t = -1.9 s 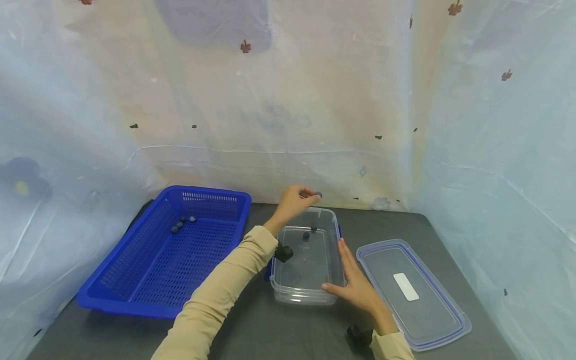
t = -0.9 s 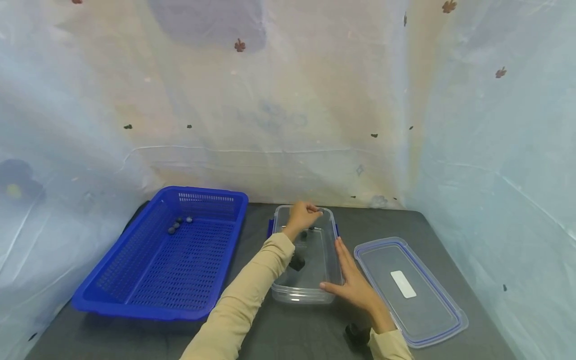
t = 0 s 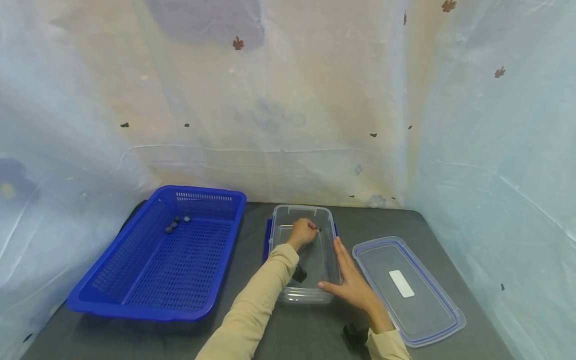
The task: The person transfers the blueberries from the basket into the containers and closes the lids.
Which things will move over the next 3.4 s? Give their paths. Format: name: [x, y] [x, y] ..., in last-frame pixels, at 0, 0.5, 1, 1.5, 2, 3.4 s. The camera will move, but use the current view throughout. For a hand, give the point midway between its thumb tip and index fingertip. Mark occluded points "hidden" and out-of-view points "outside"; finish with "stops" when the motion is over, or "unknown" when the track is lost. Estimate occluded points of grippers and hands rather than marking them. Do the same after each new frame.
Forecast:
blueberry: [318, 230] [315, 235] hidden hidden hidden [310, 239]
left hand: [314, 231] [310, 236] [307, 238] [307, 237] [310, 229] [314, 201]

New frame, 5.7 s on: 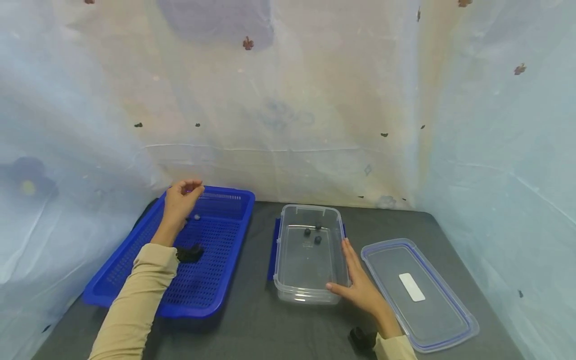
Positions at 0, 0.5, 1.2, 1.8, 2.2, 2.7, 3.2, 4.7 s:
left hand: [196, 185] [180, 201] [171, 220] [176, 226] [180, 227] [182, 232] [183, 228] [195, 200]

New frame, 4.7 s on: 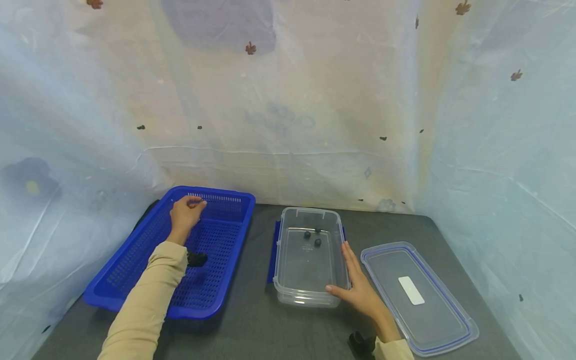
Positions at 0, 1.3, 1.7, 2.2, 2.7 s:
blueberry: [205, 203] [231, 187] [246, 181] [267, 178] [284, 178]
left hand: [196, 201] [225, 187] [240, 181] [262, 179] [281, 179]

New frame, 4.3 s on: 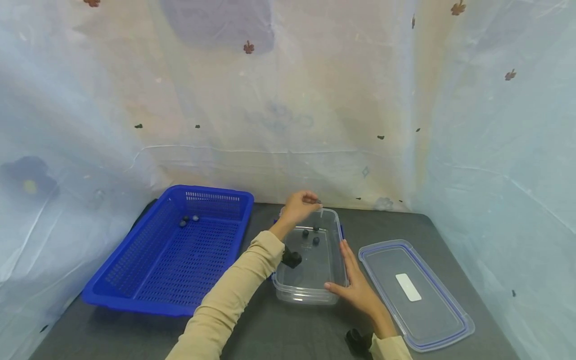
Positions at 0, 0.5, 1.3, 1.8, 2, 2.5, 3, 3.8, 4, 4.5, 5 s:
blueberry: [320, 202] [320, 209] [316, 224] [312, 228] [312, 229] [310, 234] [309, 230] stops
left hand: [317, 203] [317, 210] [312, 224] [308, 230] [306, 234] [307, 240] [306, 241] [310, 224] [314, 219] [316, 210] [309, 205]

